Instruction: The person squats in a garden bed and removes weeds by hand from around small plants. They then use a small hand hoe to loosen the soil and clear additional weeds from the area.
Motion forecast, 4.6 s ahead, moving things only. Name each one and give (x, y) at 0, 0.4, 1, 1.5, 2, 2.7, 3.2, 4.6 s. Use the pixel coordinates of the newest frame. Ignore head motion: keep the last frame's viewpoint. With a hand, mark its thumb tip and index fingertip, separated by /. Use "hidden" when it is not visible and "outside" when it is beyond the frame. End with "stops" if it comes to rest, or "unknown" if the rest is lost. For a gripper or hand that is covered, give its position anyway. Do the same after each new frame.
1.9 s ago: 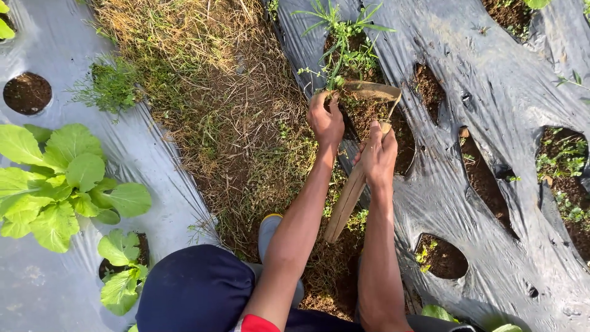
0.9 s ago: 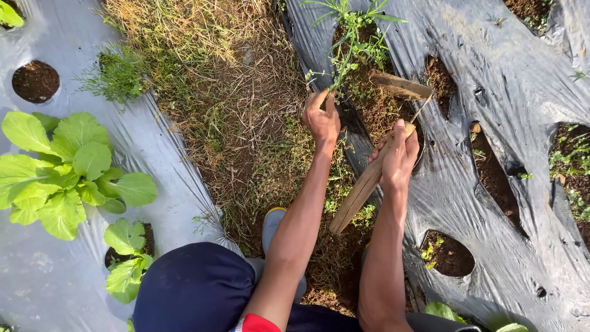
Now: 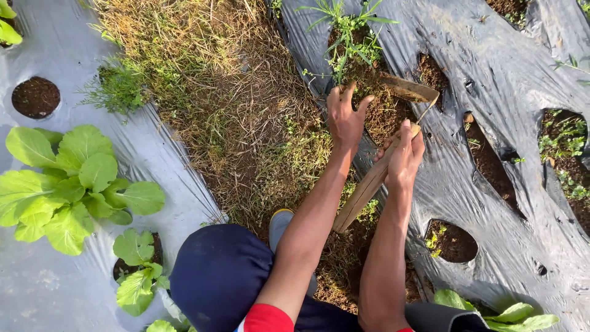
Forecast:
small hand hoe with wooden handle: (378, 172) (364, 164) (373, 148) (390, 151) (387, 153) (384, 151) (388, 151) (393, 154)
left hand: (372, 94)/(353, 82) (349, 88)/(347, 85) (314, 115)/(317, 108) (359, 86)/(351, 79) (345, 86)/(343, 82) (355, 90)/(349, 85) (354, 88)/(354, 83) (368, 86)/(362, 79)
right hand: (410, 123)/(399, 133) (399, 121)/(387, 132) (394, 102)/(385, 116) (415, 110)/(407, 122) (415, 109)/(404, 121) (408, 108)/(397, 120) (412, 108)/(402, 120) (417, 111)/(406, 120)

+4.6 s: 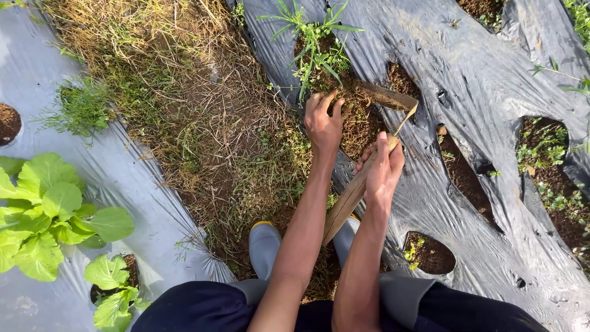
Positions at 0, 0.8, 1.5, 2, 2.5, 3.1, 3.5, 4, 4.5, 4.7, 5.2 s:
small hand hoe with wooden handle: (361, 180) (361, 176) (351, 180) (350, 185) (345, 185) stops
left hand: (340, 101)/(333, 94) (319, 92)/(319, 84) (325, 91)/(326, 83) (283, 127)/(279, 117) (317, 92)/(320, 76) (301, 96)/(303, 93) (295, 119)/(296, 118) (312, 94)/(302, 79) (305, 96)/(306, 94) (306, 101)/(305, 97) (308, 115)/(305, 108)
right hand: (385, 136)/(375, 144) (382, 132)/(373, 143) (373, 132)/(366, 145) (373, 134)/(366, 147) (367, 136)/(360, 147) (369, 135)/(362, 147) (367, 136)/(360, 149) (361, 136)/(354, 148) (364, 133)/(356, 144) (364, 133)/(357, 146) (363, 136)/(357, 149)

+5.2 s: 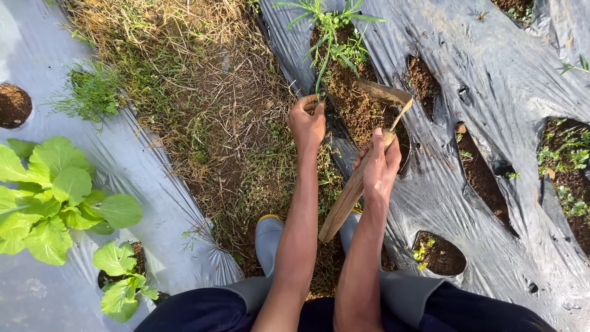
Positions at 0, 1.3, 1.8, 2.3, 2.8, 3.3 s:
left hand: (321, 107)/(318, 100) (321, 131)/(306, 121) (338, 80)/(323, 65) (319, 87)/(320, 75) (323, 86)/(322, 78) (323, 83)/(314, 77)

